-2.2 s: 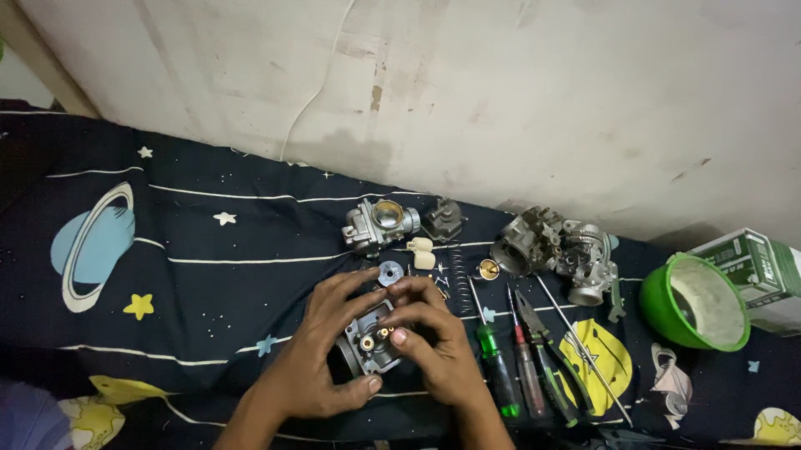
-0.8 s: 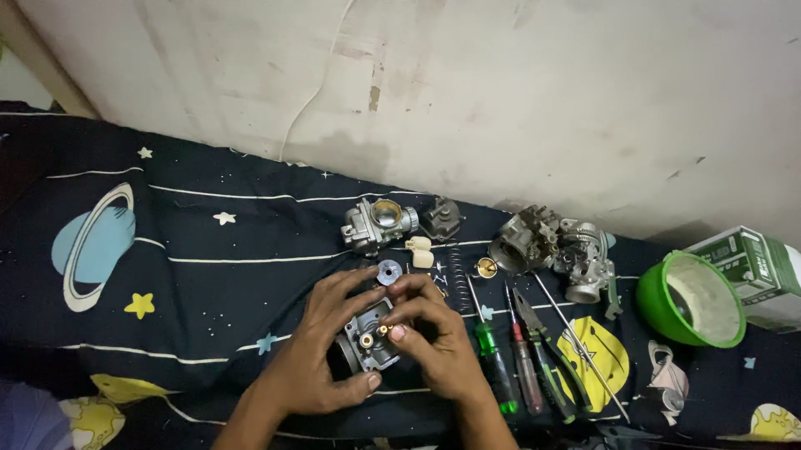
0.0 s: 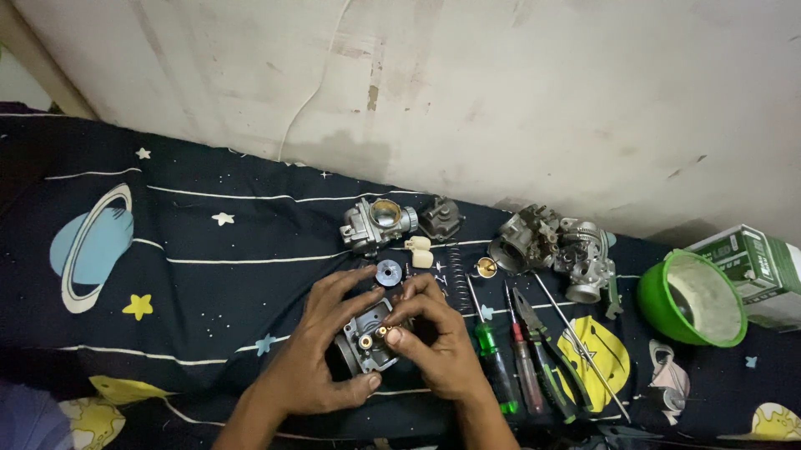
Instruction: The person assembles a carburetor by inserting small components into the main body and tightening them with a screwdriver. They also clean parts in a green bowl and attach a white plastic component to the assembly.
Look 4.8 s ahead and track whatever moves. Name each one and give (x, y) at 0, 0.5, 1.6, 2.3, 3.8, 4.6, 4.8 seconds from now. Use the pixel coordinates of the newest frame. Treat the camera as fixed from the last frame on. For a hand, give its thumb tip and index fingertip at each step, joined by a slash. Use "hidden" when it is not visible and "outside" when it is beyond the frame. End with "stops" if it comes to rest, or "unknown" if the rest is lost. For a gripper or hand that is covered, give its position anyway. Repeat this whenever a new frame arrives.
open grey carburetor body with brass jets: (367, 340) (367, 340) (378, 336) (378, 336) (369, 315) (356, 298) (355, 298)
red-handled screwdriver: (522, 356) (522, 356) (520, 344) (536, 340) (467, 342) (447, 339) (447, 338)
left hand: (382, 380)/(383, 296) (386, 377)/(387, 290) (510, 409)/(511, 353) (514, 419)/(513, 366) (400, 351)/(372, 270) (366, 315)/(367, 270) (365, 319)/(366, 271)
right hand: (389, 335)/(386, 325) (401, 340)/(398, 316) (516, 368)/(536, 367) (538, 364)/(543, 360) (477, 363)/(480, 342) (455, 357)/(459, 336) (455, 357)/(456, 335)

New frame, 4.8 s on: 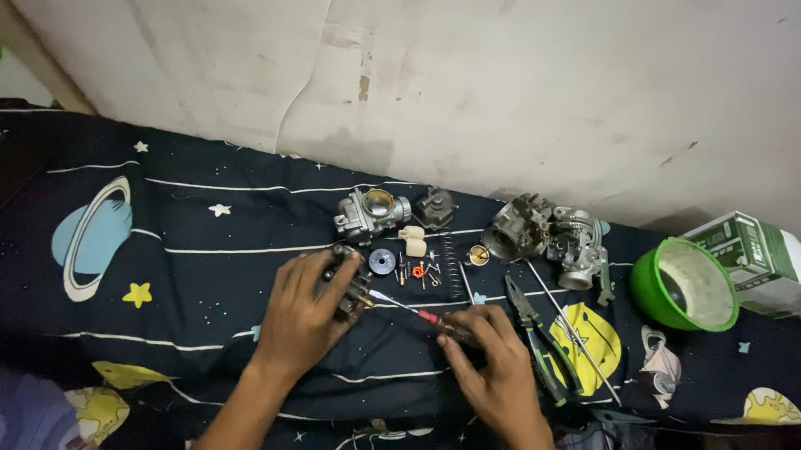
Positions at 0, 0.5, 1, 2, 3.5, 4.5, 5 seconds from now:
open grey carburetor body with brass jets: (347, 285) (347, 285) (347, 285) (345, 287) (314, 264) (299, 253) (300, 251)
red-handled screwdriver: (436, 321) (434, 321) (434, 323) (432, 334) (429, 332) (421, 333) (422, 337)
left hand: (357, 306)/(357, 257) (359, 305)/(358, 258) (359, 301)/(359, 260) (353, 313)/(361, 267) (352, 279)/(303, 233) (340, 264)/(282, 221) (337, 264)/(279, 222)
right hand: (443, 340)/(445, 319) (443, 338)/(444, 320) (443, 342)/(447, 320) (439, 357)/(438, 331) (445, 356)/(448, 329) (434, 358)/(437, 333) (433, 362)/(437, 333)

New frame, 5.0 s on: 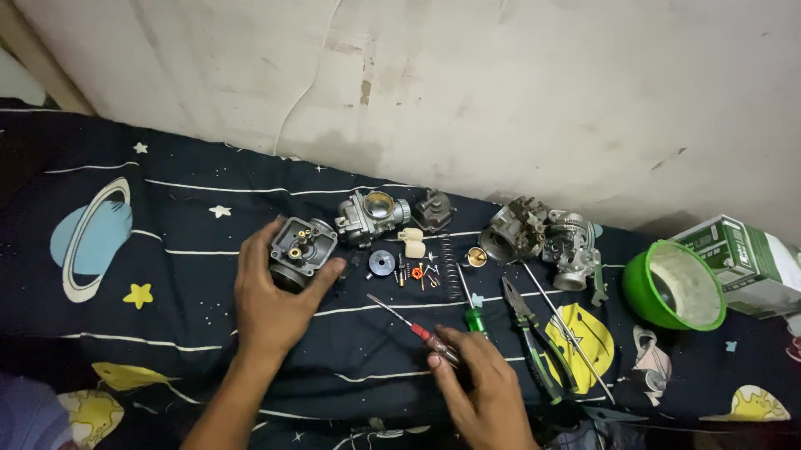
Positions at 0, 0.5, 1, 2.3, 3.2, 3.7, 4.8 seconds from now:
red-handled screwdriver: (424, 335) (439, 333) (506, 329) (510, 329) (522, 361) stops
white plastic carburetor float: (412, 243) (412, 243) (412, 243) (412, 243) (412, 243) (412, 240) (644, 257)
left hand: (338, 265)/(281, 223) (356, 274)/(279, 235) (471, 337)/(457, 306) (471, 346)/(459, 316) (417, 302)/(403, 275) (412, 294)/(397, 269) (596, 307)/(582, 256)
right hand: (433, 360)/(436, 332) (449, 360)/(452, 334) (503, 354)/(515, 339) (507, 341)/(516, 345) (458, 312)/(469, 300) (409, 254)/(417, 241) (639, 279)/(644, 258)

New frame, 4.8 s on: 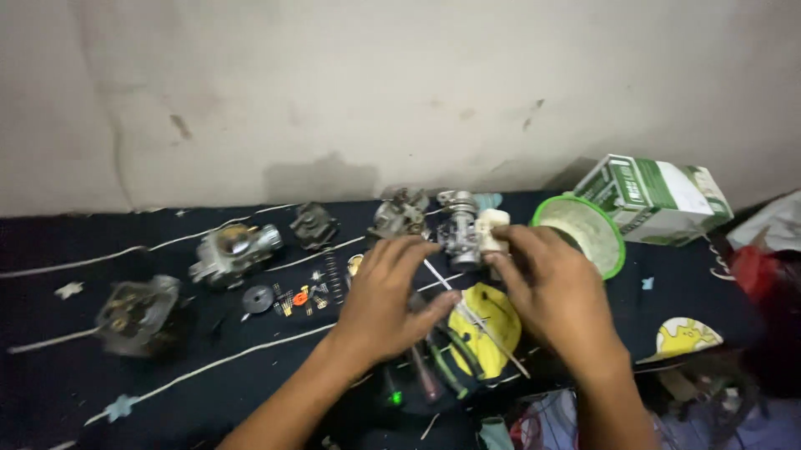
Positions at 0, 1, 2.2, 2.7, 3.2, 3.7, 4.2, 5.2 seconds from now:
white plastic carburetor float: (493, 233) (550, 225) (545, 244) (556, 244) (562, 237) (579, 234) (488, 248) (279, 305)
left hand: (457, 297)/(440, 245) (546, 275)/(543, 232) (544, 276)/(542, 233) (529, 281)/(529, 233) (531, 286)/(532, 238) (532, 286)/(531, 235) (481, 289)/(473, 225) (295, 328)/(283, 281)
right hand: (492, 256)/(495, 232) (544, 245)/(553, 230) (542, 238)/(535, 225) (562, 250)/(566, 236) (564, 252)/(566, 240) (570, 246)/(572, 233) (499, 270)/(499, 255) (309, 322)/(298, 304)

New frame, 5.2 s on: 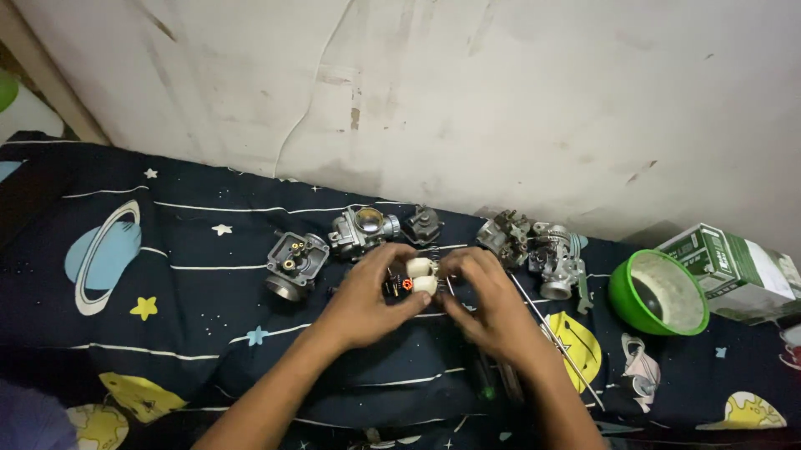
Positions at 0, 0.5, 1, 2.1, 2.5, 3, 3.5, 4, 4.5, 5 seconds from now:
white plastic carburetor float: (422, 275) (396, 269) (390, 269) (384, 271) (387, 272) stops
left hand: (425, 299)/(418, 258) (397, 292)/(392, 247) (391, 294)/(385, 252) (385, 296)/(383, 251) (388, 296)/(385, 248) (387, 296)/(384, 251) (390, 296)/(386, 252) (391, 296)/(386, 254) (392, 296)/(386, 253) (391, 295)/(379, 246)
right hand: (442, 296)/(440, 278) (433, 271)/(432, 268) (428, 268)/(423, 270) (409, 279)/(410, 271) (399, 277)/(400, 265) stops

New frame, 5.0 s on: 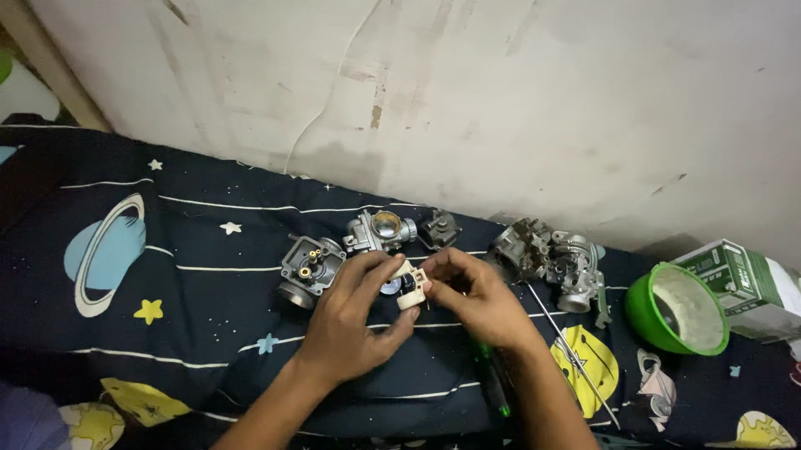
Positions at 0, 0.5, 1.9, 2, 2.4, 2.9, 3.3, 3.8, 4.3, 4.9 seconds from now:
open grey carburetor body with brass jets: (310, 269) (310, 269) (303, 277) (300, 280) (297, 301) (312, 266) (311, 266) (316, 270) (312, 266) (309, 267)
white plastic carburetor float: (411, 285) (377, 276) (300, 256) (296, 256) (292, 252) (289, 248) (296, 246) (304, 250) (309, 252) (314, 254)
left hand: (411, 308)/(402, 258) (380, 300)/(362, 253) (301, 283)/(287, 233) (297, 281)/(283, 231) (290, 277)/(276, 229) (290, 273)/(272, 226) (296, 271)/(279, 224) (306, 275)/(287, 229) (313, 275)/(296, 228) (317, 279)/(301, 233)
right hand: (423, 286)/(422, 276) (392, 295)/(386, 281) (328, 293)/(316, 250) (330, 292)/(316, 241) (285, 330)/(308, 265) (320, 277)/(315, 242) (320, 275)/(310, 246) (328, 281)/(327, 251) (321, 275)/(325, 241) (334, 277)/(339, 247)

